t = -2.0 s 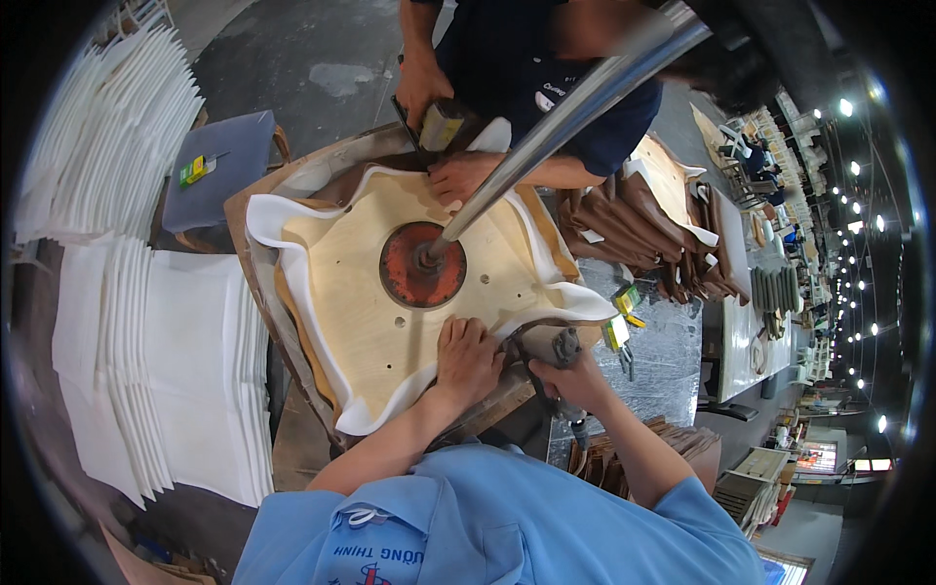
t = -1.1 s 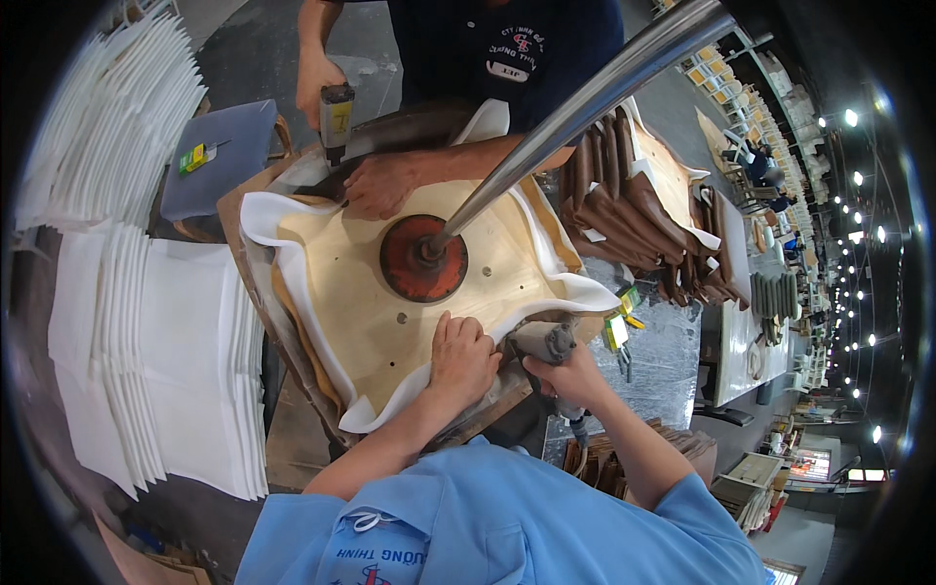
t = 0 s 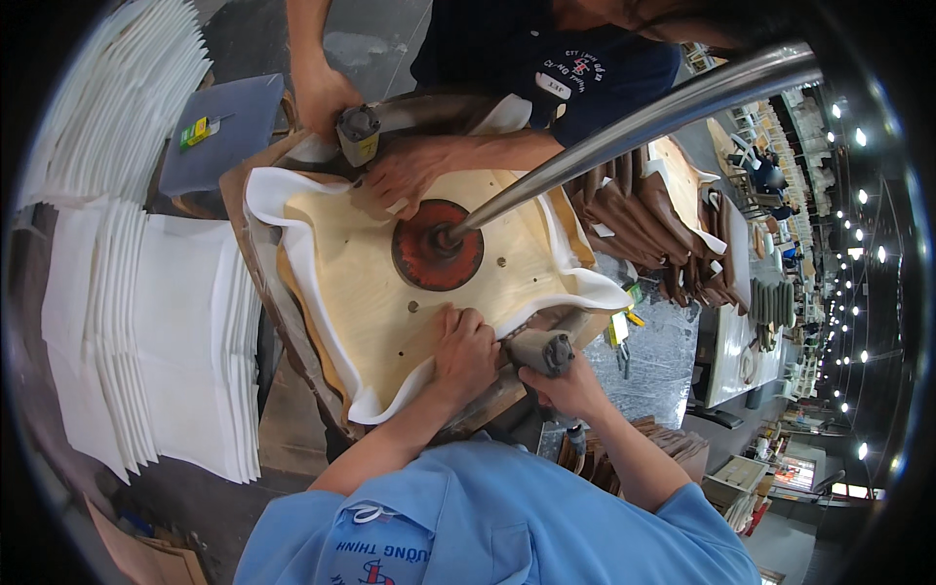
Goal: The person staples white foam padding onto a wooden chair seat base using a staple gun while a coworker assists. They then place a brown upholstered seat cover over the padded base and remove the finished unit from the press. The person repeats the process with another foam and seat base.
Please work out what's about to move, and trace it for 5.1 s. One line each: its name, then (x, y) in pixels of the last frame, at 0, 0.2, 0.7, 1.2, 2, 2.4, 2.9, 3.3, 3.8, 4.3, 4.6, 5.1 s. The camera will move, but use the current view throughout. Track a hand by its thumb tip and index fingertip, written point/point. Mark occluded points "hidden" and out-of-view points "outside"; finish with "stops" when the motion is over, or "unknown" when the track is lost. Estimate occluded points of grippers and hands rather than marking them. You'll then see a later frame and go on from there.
gray pneumatic staple gun: (540, 352) (539, 345) (540, 358) (533, 351) (532, 365) (525, 371) (517, 364) (522, 374) (512, 369) (514, 375) (514, 378) (519, 384)
left hand: (497, 346)/(491, 345) (495, 342)/(492, 338) (489, 356)/(484, 347) (489, 352)/(484, 347) (481, 349)/(477, 344) (473, 352)/(468, 349) (467, 351)/(466, 339) (471, 356)/(458, 329) (469, 347)/(458, 331) (461, 338)/(457, 330) (457, 335)/(458, 329) (467, 463)/(469, 452)
right hand: (522, 376)/(528, 359) (518, 365)/(526, 349) (521, 380)/(525, 360) (512, 372)/(518, 353) (508, 384)/(514, 374) (502, 391)/(508, 381) (494, 380)/(502, 376) (496, 391)/(503, 381) (487, 388)/(493, 376) (487, 389)/(493, 382) (490, 396)/(499, 381) (496, 400)/(510, 367)

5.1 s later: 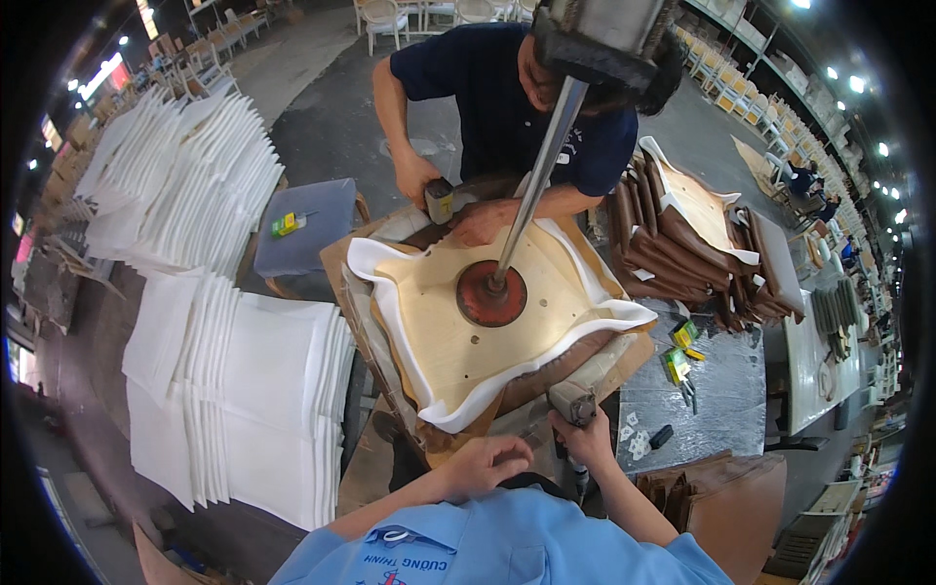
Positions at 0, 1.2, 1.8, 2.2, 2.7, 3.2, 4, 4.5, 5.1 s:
left hand: (523, 465)/(526, 458) (429, 454)/(433, 450) (449, 460)/(451, 457) (452, 458)/(452, 455) (456, 457)/(456, 456) (436, 384)/(433, 385) (443, 388)/(440, 389) stops

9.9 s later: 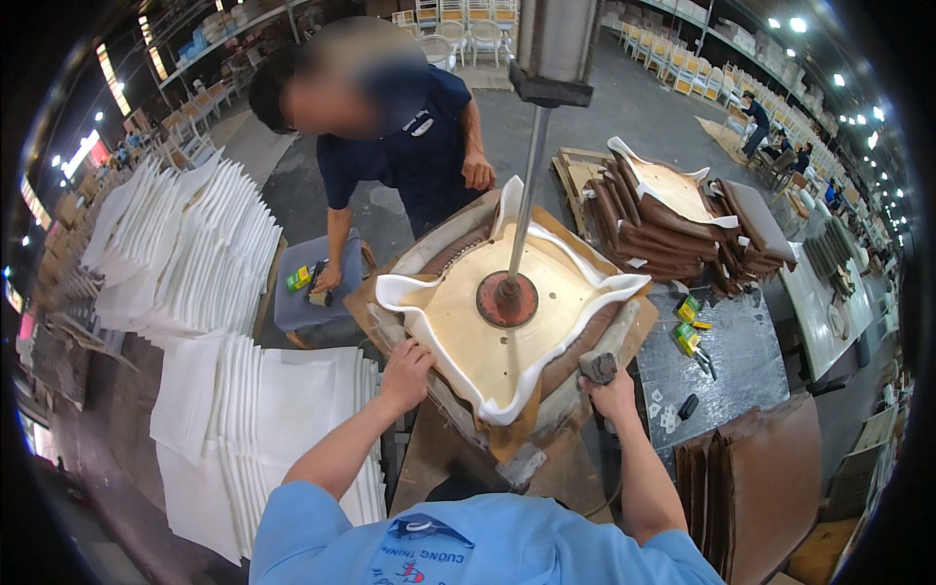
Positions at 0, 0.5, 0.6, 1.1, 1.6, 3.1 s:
gray pneumatic staple gun: (598, 369) (615, 343) (631, 334) (612, 431) (619, 397) (620, 397)
left hand: (426, 368)/(436, 358) (449, 384)/(449, 376) (463, 385)/(463, 377) (540, 410)/(532, 399) (581, 383)/(564, 384) (583, 387)/(567, 382)
right hand: (582, 381)/(592, 363) (598, 354)/(610, 330) (615, 345)/(629, 319) (594, 444)/(606, 418) (604, 407)/(612, 388) (606, 407)/(609, 387)

